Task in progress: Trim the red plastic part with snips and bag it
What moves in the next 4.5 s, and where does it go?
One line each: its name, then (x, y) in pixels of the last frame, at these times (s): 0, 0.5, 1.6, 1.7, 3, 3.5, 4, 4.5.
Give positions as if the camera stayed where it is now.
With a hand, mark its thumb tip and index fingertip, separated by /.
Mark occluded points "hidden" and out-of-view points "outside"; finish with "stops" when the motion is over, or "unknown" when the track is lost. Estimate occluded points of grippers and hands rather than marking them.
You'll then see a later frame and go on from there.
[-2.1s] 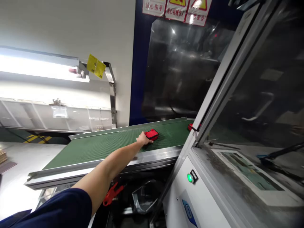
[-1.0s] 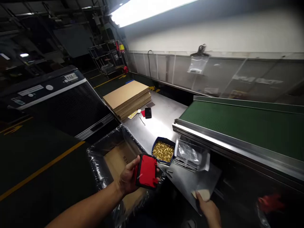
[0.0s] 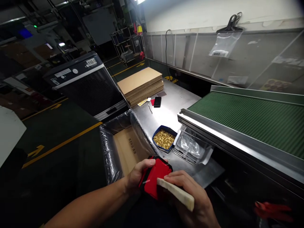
red and black plastic housing: (156, 178) (154, 182) (149, 173) (149, 173) (134, 163) (135, 171) (140, 177) (141, 177)
beige half-round pad: (177, 193) (181, 188) (196, 178) (197, 178) (193, 170) stops
small metal snips: (167, 159) (167, 159) (167, 159) (167, 159) (162, 162) (163, 165) (162, 163) (161, 164)
left hand: (154, 161)/(168, 162) (150, 162)/(165, 162) (141, 157)/(159, 160) (141, 156)/(158, 161) (127, 149)/(142, 148) (128, 156)/(146, 152) (127, 171)/(149, 153) (125, 172)/(152, 158)

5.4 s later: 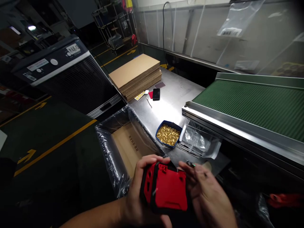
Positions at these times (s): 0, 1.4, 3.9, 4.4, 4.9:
red and black plastic housing: (166, 188) (184, 191) (185, 212) (185, 210) (184, 213)
small metal snips: (191, 165) outside hidden hidden (249, 214)
left hand: outside/(156, 162) outside/(188, 167) outside/(207, 195) outside/(208, 194) outside/(200, 188)
right hand: (191, 167)/(188, 166) (192, 212)/(195, 181) unknown

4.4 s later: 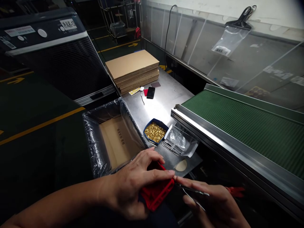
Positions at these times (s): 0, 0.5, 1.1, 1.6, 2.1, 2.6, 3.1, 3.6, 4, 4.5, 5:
red and black plastic housing: (157, 188) (156, 190) (134, 188) (123, 185) (136, 180) (133, 183) (133, 187) (138, 179) (140, 179) (142, 180) (159, 174)
small metal snips: hidden (197, 184) (173, 171) (176, 175) (154, 163) (135, 168) (137, 170) (139, 169) (140, 169) (147, 164) (179, 165)
left hand: (154, 207)/(176, 175) (153, 220)/(171, 172) (141, 184)/(141, 174) (132, 161)/(120, 168) (131, 145)/(146, 158) (129, 145)/(147, 159) (134, 148)/(150, 164) (132, 143)/(150, 156) (135, 143)/(151, 156) (134, 143)/(152, 155) (141, 149)/(150, 157)

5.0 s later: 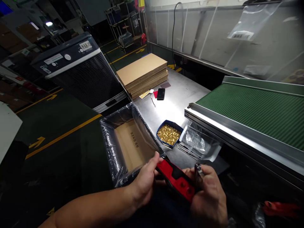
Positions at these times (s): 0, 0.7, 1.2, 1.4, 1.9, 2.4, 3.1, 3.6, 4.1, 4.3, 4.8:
red and black plastic housing: (176, 180) (178, 190) (184, 176) (183, 178) (195, 185) (167, 179) (153, 180) (178, 199) (210, 176) (255, 203) (244, 185)
small metal snips: (199, 170) (196, 171) (204, 167) (207, 166) (221, 173) (175, 160) (184, 163) stops
red air blow gun: (280, 210) (280, 210) (280, 210) (280, 210) (280, 210) (280, 210) (280, 210) (280, 208) (282, 208) (274, 204) (272, 203)
left hand: (155, 152)/(165, 161) (190, 212)/(179, 173) (178, 193)/(170, 167) (183, 193)/(176, 166) (191, 199)/(181, 179) (168, 198)/(178, 169) (158, 170)/(159, 166) (188, 190)/(184, 179) (224, 183)/(204, 166) (283, 215)/(245, 183) (261, 201)/(249, 178)

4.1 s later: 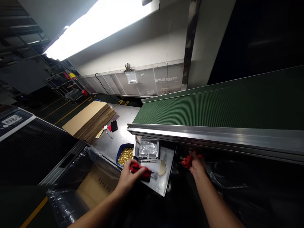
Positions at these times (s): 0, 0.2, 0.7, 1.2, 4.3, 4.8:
red and black plastic housing: (141, 171) (155, 169) (158, 162) (149, 192) hidden (134, 225)
small clear plastic bag: hidden hidden hidden (152, 181) (143, 197) (137, 199)
left hand: (145, 169)/(139, 166) (160, 166)/(153, 161) (166, 166)/(159, 156) (155, 192)/(150, 183) (141, 200)/(136, 202) (131, 202)/(134, 209)
right hand: (190, 151)/(192, 153) (188, 152)/(191, 153) (190, 152)/(194, 153) (197, 156)/(196, 156) unknown

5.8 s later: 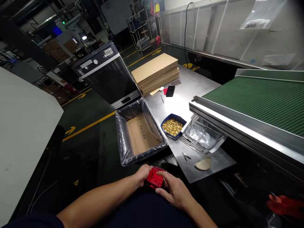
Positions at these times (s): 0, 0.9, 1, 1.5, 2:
red and black plastic housing: (155, 178) (161, 171) (162, 167) stops
small clear plastic bag: (156, 175) (163, 165) (163, 162) stops
left hand: (155, 166)/(154, 170) (153, 154)/(169, 164) (154, 152)/(169, 161) (156, 155)/(166, 165) (156, 154)/(167, 165)
right hand: (159, 186)/(157, 177) (170, 184)/(165, 181) (170, 184)/(166, 175) (165, 185)/(162, 184) (164, 184)/(160, 182)

